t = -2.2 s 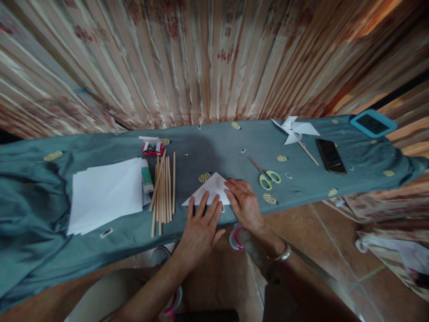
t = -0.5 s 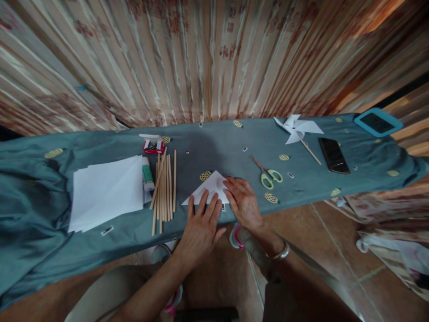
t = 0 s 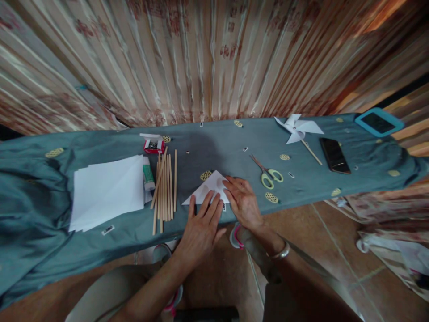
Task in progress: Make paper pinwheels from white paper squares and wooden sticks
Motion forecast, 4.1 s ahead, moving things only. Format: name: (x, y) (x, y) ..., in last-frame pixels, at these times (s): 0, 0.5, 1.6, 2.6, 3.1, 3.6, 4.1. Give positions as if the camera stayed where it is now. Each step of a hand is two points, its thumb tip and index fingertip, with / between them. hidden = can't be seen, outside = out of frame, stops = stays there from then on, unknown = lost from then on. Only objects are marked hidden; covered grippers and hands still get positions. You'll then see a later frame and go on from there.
left hand: (227, 227)/(224, 203) (227, 227)/(224, 203) (227, 229)/(224, 204) (220, 227)/(219, 204) (202, 226)/(202, 205) stops
right hand: (226, 191)/(221, 182) (226, 192)/(219, 182) (228, 190)/(222, 181) (227, 191)/(220, 184) (218, 203)/(210, 195) (238, 211)/(228, 204) (238, 211)/(225, 197)

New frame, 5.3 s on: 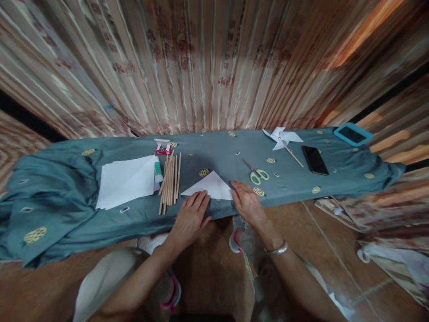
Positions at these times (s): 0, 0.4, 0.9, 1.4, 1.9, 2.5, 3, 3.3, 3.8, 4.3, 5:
white paper square: (213, 187) (217, 188) (212, 185) (201, 187) (200, 188) (200, 188) (200, 188) (200, 188) (200, 187) (206, 186) (206, 185)
left hand: (207, 214)/(210, 198) (210, 208)/(212, 194) (210, 213)/(215, 200) (205, 215)/(208, 200) (202, 215)/(205, 200) (200, 211)/(201, 194) (200, 211)/(200, 193) (200, 211)/(199, 194) (200, 211)/(198, 191) stops
right hand: (233, 190)/(229, 182) (234, 196)/(226, 192) (221, 191)/(218, 191) (201, 182)/(198, 182) (200, 182)/(197, 183) (199, 183)/(196, 183) (199, 183)/(196, 182) (199, 183)/(196, 182) (201, 181)/(199, 175) (208, 211)/(203, 205) (204, 207)/(199, 200)

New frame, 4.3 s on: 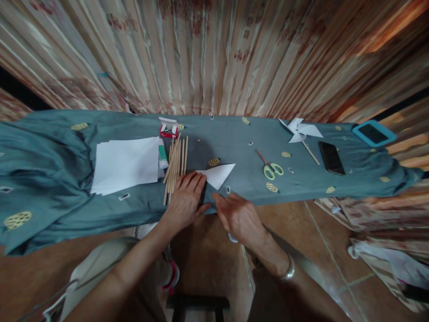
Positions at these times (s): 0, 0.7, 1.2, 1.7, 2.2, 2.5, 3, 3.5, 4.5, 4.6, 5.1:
right hand: (218, 205)/(213, 198) (215, 201)/(209, 192) (212, 195)/(209, 181) (215, 198)/(212, 181) (210, 207)/(212, 181) (208, 208)/(211, 181) (215, 198)/(221, 175) (207, 213)/(211, 187) (218, 195)/(226, 173) (211, 205)/(217, 181) (213, 203)/(218, 181)

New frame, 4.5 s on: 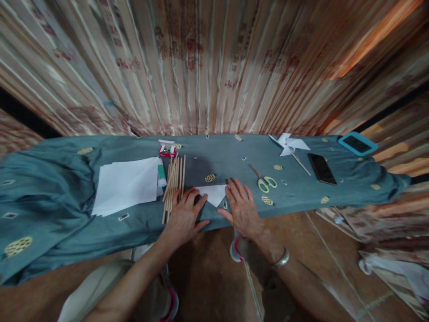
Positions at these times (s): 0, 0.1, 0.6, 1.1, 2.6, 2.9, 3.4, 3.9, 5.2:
white paper square: (214, 193) (213, 193) (212, 192) (212, 193) (212, 194) (208, 192) (212, 183) (201, 184) (205, 188)
left hand: (206, 218)/(207, 197) (207, 218)/(206, 196) (208, 218)/(204, 195) (206, 219)/(207, 198) (208, 212)/(204, 188) (199, 197)/(194, 175) (192, 188)/(190, 175) (204, 186)/(202, 180) (205, 179)/(206, 181)
right hand: (215, 211)/(223, 189) (209, 222)/(214, 197) (211, 219)/(216, 196) (209, 219)/(215, 196) (229, 195)/(232, 181) (209, 201)/(215, 179) (218, 187)/(215, 182) (212, 192)/(210, 191) (224, 182)/(223, 184)

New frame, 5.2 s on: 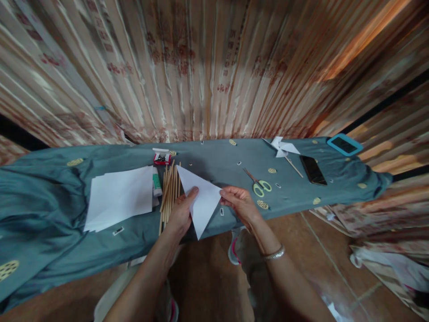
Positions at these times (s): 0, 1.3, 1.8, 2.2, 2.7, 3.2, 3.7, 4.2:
white paper square: (202, 198) (203, 191) (204, 190) (203, 189) (199, 183) (193, 174) (202, 176) (192, 170)
green-handled scissors: (257, 183) (257, 183) (257, 183) (258, 181) (254, 184) (239, 184) (229, 184) (229, 194)
left hand: (202, 189)/(203, 190) (189, 188)/(192, 183) (187, 187)/(192, 181) (189, 188)/(189, 186) (182, 184)/(183, 180) (181, 177)/(178, 172) (196, 183)/(192, 177) (198, 186)/(193, 187)
right hand: (220, 192)/(219, 193) (227, 186)/(227, 191) (231, 188)/(232, 192) (255, 183)/(255, 179) (260, 192)/(258, 188) (243, 193)/(239, 185) (217, 192)/(221, 183) (222, 196)/(217, 195)

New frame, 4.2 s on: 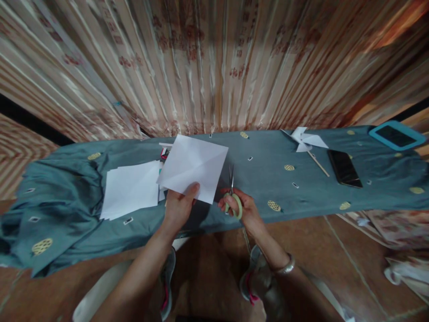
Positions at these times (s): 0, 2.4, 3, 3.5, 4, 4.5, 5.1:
white paper square: (194, 167) (196, 169) (193, 169) (196, 170) (201, 173) (204, 175) (206, 177)
green-handled scissors: (232, 194) (214, 219) (213, 217) (214, 216) (216, 215) stops
left hand: (200, 184)/(195, 185) (199, 189)/(194, 191) (198, 188)/(194, 191) (200, 190)/(195, 192) (202, 193)/(199, 192) (205, 194)/(200, 194) (209, 196)/(203, 195)
right hand: (224, 197)/(220, 194) (210, 231)/(205, 222) (208, 233)/(205, 222) (208, 232)/(206, 222) (208, 232)/(206, 220) (208, 230)/(208, 223) (210, 227)/(211, 222)

